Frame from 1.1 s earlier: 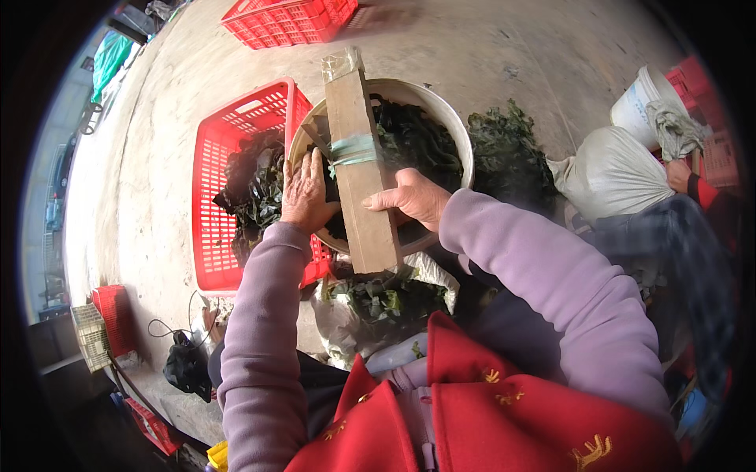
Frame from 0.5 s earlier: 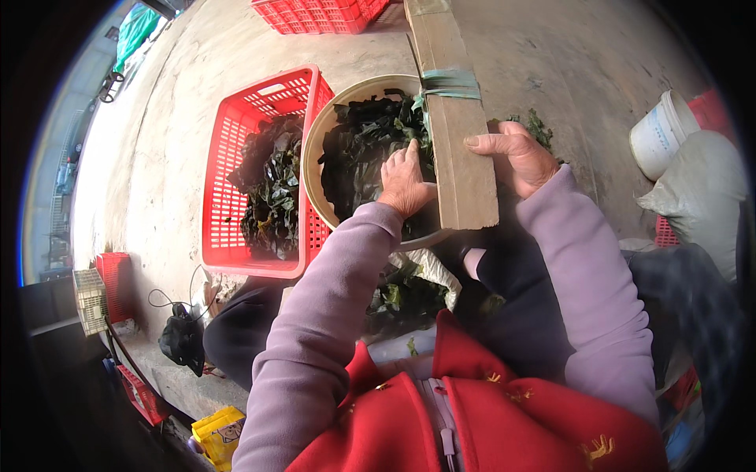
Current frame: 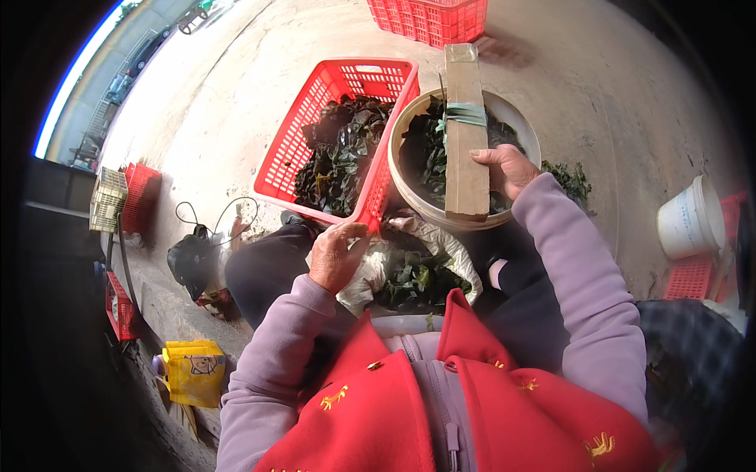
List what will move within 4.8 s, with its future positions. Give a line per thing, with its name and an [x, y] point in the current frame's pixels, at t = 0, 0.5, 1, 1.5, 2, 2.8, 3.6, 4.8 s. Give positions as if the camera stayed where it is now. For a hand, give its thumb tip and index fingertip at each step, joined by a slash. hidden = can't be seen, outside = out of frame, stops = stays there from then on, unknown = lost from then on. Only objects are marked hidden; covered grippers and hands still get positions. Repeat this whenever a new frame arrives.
wooden board with a blade tied on by green string: [465, 132] [339, 165] [353, 177] [345, 177] stops
empty white woven sack: hidden [232, 331] [316, 338] [226, 328] [122, 335] [701, 245] [642, 226] [618, 251]
left hand: [367, 239]/[364, 230] [338, 280]/[340, 257] [299, 335]/[281, 319] [199, 313]/[203, 310] unknown
right hand: [470, 149]/[457, 153] [343, 161]/[341, 163] [358, 164]/[360, 177] [356, 197]/[352, 206] [226, 292]/[230, 210] unknown

